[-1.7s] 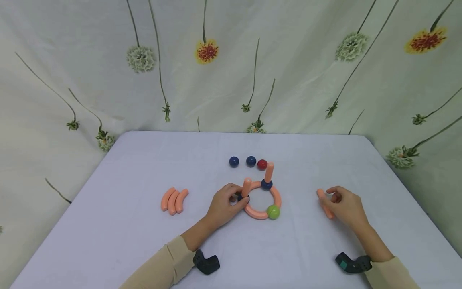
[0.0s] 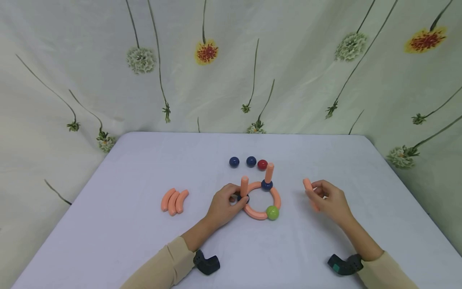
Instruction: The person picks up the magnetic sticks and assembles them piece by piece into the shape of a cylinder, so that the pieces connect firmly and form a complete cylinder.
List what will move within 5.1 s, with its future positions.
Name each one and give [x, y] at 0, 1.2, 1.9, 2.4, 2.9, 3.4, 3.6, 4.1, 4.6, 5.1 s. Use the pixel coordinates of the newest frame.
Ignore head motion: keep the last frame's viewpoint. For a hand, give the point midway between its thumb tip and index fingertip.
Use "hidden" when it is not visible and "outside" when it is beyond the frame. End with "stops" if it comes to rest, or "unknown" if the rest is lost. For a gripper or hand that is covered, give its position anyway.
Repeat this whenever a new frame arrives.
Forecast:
magnetic ring assembly of peach sticks and balls: [261, 198] [261, 198] [260, 199] [258, 199] [256, 200] [256, 201] [257, 201] [257, 201] [249, 198] [242, 195]
straight peach magnetic stick: [312, 195] [279, 196] [275, 199] [271, 201] [264, 204] [265, 204] [265, 204] [264, 204] [248, 202] [238, 198]
left hand: [238, 195] [238, 196] [237, 195] [235, 194] [235, 192] [235, 192] [235, 193] [233, 193] [227, 188] [222, 184]
right hand: [299, 190] [270, 194] [264, 202] [258, 210] [253, 213] [253, 214] [260, 206] [262, 189] [254, 190] [254, 184]

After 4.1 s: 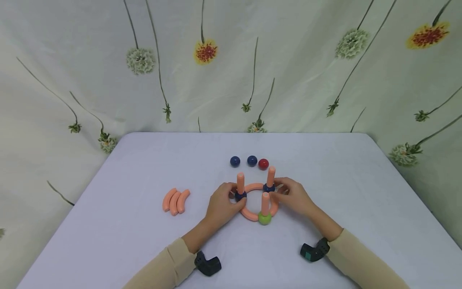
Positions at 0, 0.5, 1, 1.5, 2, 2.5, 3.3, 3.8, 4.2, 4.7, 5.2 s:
magnetic ring assembly of peach sticks and balls: [258, 201] [249, 198] [243, 195] stops
straight peach magnetic stick: [265, 204] [249, 202] [238, 198] stops
red magnetic ball: [263, 164] [263, 164] [263, 164] [263, 164] [263, 163] [263, 163] [268, 157] [266, 148] [260, 149] [251, 158] [239, 173]
left hand: [234, 193] [228, 187] [223, 183] stops
right hand: [263, 188] [255, 189] [255, 184] [259, 161] [255, 162] [254, 164] [258, 158] [256, 149] [251, 150] [241, 160] [230, 176]

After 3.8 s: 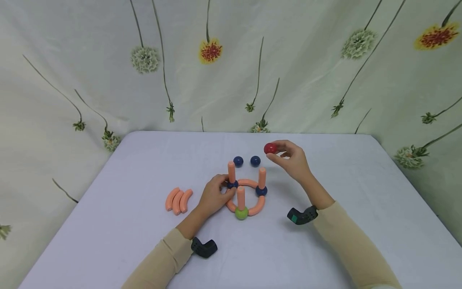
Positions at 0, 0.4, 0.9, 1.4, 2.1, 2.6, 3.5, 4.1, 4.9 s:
straight peach magnetic stick: [241, 197] [241, 198] [241, 198] [241, 198] [242, 200] [242, 200] [242, 199] [241, 199] [229, 194]
red magnetic ball: [270, 149] [264, 149] [256, 158] [244, 174] [241, 183] [242, 183] [241, 183] [241, 183] [229, 177]
right hand: [260, 150] [255, 150] [246, 160] [234, 176] [231, 185] [232, 185] [257, 169] [251, 187] [250, 198]

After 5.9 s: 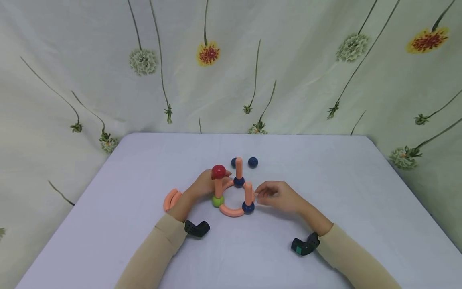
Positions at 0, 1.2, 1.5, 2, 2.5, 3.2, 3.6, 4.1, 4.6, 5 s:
blue magnetic ball: [253, 162] [253, 162] [252, 162] [253, 160] [255, 158] [254, 160] [251, 167] [248, 176] stops
left hand: [220, 177] [212, 196] stops
right hand: [247, 196] [244, 157] [243, 160] [243, 158] [244, 157] [244, 159] [241, 166] [237, 175] [238, 178] [243, 175]

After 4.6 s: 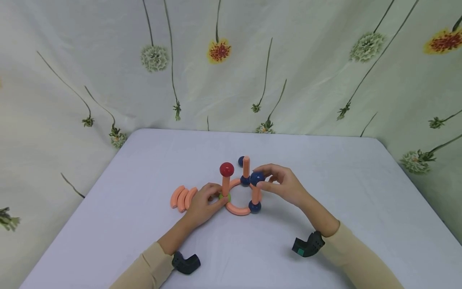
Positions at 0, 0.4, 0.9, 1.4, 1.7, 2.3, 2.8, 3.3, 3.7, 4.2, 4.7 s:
straight peach magnetic stick: [226, 185] [226, 185] [226, 186] [224, 182] [227, 182] [236, 177] [236, 168] stops
red magnetic ball: [227, 169] [227, 169] [226, 170] [224, 166] [228, 166] [239, 164] [236, 153] stops
blue magnetic ball: [257, 179] [256, 178] [256, 179] [252, 181] [249, 186] [249, 184] stops
left hand: [219, 196] [219, 196] [219, 195] [218, 191] [219, 189] [229, 179] [231, 176] stops
right hand: [246, 177] [251, 173] [235, 177] [240, 180] [245, 183] [250, 186] [252, 188] [254, 190] [253, 190] [257, 181] [266, 172]

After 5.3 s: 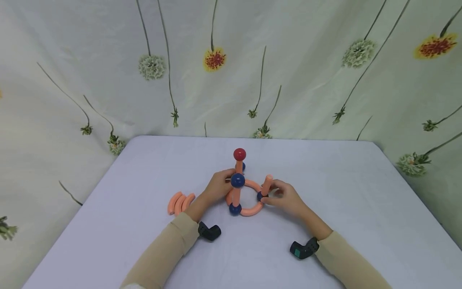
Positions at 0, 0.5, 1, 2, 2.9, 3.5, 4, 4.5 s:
curved peach magnetic stick: [187, 201] [187, 201] [187, 201] [188, 203] [192, 203] [200, 186] [217, 167] [224, 160]
left hand: [232, 177] [232, 178] [225, 179] [182, 195] [188, 198] [197, 179] [214, 161] [223, 155]

